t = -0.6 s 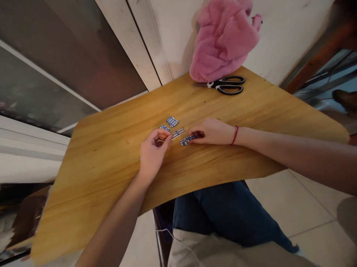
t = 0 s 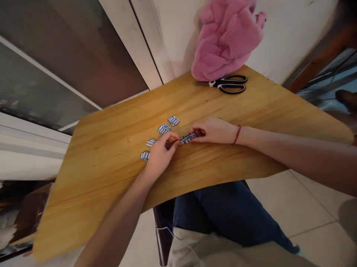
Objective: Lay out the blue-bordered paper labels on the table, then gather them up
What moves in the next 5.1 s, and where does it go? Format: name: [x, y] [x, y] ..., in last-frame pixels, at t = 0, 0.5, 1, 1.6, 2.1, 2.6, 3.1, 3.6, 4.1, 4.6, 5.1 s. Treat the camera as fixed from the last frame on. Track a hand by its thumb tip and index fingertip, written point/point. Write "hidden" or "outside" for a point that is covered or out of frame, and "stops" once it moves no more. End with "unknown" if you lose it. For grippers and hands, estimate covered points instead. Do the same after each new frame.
left hand: [179, 142]/[180, 141] [184, 145]/[182, 140] [181, 144]/[181, 142] [172, 134]/[172, 134] [182, 143]/[181, 137] [182, 144]/[180, 140] [177, 137]/[176, 136] [184, 142]/[185, 143] [186, 147]/[182, 138] [186, 146]/[185, 144] [187, 145]/[185, 145]

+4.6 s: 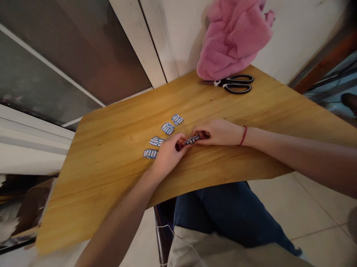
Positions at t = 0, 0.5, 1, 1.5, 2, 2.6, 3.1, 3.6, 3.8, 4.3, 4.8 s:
left hand: [190, 145]/[188, 143] [191, 144]/[189, 144] [189, 144]/[187, 143] [187, 144]/[186, 143] [186, 142]/[185, 143] [187, 144]/[188, 144] [190, 148]/[189, 143] [191, 150]/[191, 144] [190, 150]/[190, 146] [188, 145]/[188, 143] [161, 145]/[153, 140]
right hand: [197, 142]/[194, 139] [196, 140]/[194, 139] [196, 141]/[194, 138] [195, 141]/[193, 138] [195, 139]/[194, 137] [193, 141]/[193, 140] [195, 142]/[195, 141] [196, 143]/[195, 143] [196, 143]/[196, 142] [193, 141]/[191, 133] [194, 123]/[193, 124]

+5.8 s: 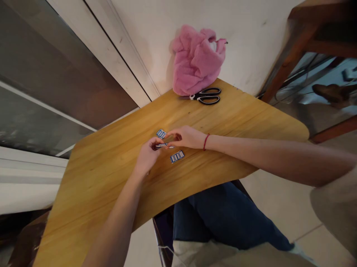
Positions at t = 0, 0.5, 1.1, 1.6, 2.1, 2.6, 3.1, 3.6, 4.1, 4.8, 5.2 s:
stack of blue-bordered labels: [161, 145] [168, 146] [168, 148] [170, 145] [169, 143] [172, 144] [172, 145] [177, 144] stops
left hand: [170, 147]/[163, 145] [167, 147]/[167, 148] [169, 150]/[168, 150] [170, 149]/[169, 149] [170, 146]/[169, 146] [172, 147]/[171, 148] [170, 142]/[170, 143] [174, 141]/[175, 139] [169, 134]/[167, 132] [157, 145]/[153, 144] [157, 148]/[153, 149]
right hand: [167, 147]/[165, 140] [173, 143]/[172, 143] [175, 146]/[174, 144] [175, 145]/[175, 145] [174, 143]/[175, 141] [175, 145]/[177, 142] [173, 128]/[177, 126] [175, 125]/[177, 127] [176, 124]/[176, 125] [172, 129]/[174, 130] [158, 147]/[163, 145]

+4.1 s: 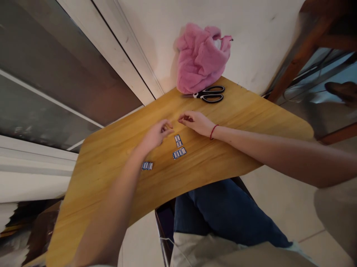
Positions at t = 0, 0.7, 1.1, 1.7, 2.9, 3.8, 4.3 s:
stack of blue-bordered labels: hidden [156, 140] [159, 141] [162, 145] [165, 142] [169, 141] [169, 141]
left hand: [172, 130]/[171, 129] [161, 141]/[156, 140] [160, 144]/[157, 145] [162, 148]/[162, 147] [161, 141]/[162, 142] [165, 137]/[163, 135] [166, 133]/[162, 127]
right hand: [179, 121]/[179, 122] [175, 126]/[177, 127] [162, 143]/[166, 142] [166, 146]/[168, 144] [163, 141]/[166, 140] [167, 137]/[171, 135] [169, 121]/[172, 124]

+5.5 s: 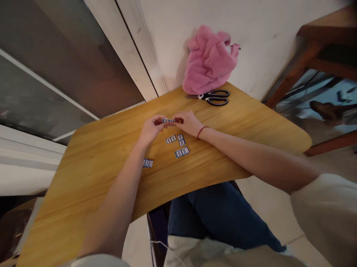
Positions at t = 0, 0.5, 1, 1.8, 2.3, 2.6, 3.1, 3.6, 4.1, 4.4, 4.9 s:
stack of blue-bordered labels: [168, 121] [170, 124] [170, 123] [171, 125] [174, 146] stops
stack of blue-bordered labels: [148, 163] [148, 163] [148, 163] [148, 163] [148, 163] [148, 163] [148, 163] [145, 164] [148, 168] [153, 146] [140, 142]
left hand: [171, 124]/[170, 122] [168, 128]/[169, 128] [169, 127]/[169, 126] [171, 128]/[172, 128] [171, 146]/[169, 145] [171, 146]/[171, 145] [173, 147]/[172, 144] [144, 162]/[138, 159] [152, 166]/[148, 165] [155, 146]/[153, 146] [142, 144]/[143, 144]
right hand: [169, 122]/[173, 125] [174, 124]/[173, 123] [172, 124]/[171, 123] [173, 124]/[173, 125] [175, 108]/[173, 115] [173, 111]/[174, 118] [173, 112]/[173, 120] [175, 114]/[173, 120] [174, 115]/[173, 121] [159, 143]/[158, 140] [148, 140]/[151, 140]

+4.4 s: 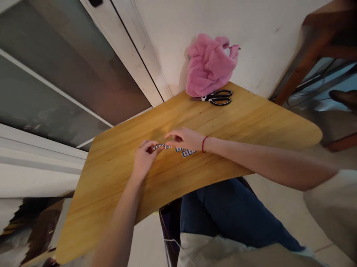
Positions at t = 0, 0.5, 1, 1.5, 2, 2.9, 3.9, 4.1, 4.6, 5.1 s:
stack of blue-bordered labels: [162, 147] [153, 144] [158, 145] [157, 144] [156, 145] [156, 146] [177, 158] stops
left hand: [163, 147]/[162, 147] [152, 146]/[153, 146] [155, 149]/[157, 148] [156, 148]/[157, 148] [156, 147]/[156, 147] [157, 148]/[157, 148] [174, 159]/[174, 157] stops
right hand: [167, 144]/[166, 141] [157, 142]/[159, 142] [157, 147]/[160, 145] [159, 145]/[160, 144] [159, 144]/[159, 144] [159, 145]/[160, 145] [183, 123]/[185, 124] [192, 149]/[193, 145] [193, 156]/[192, 148] [194, 154]/[194, 149]

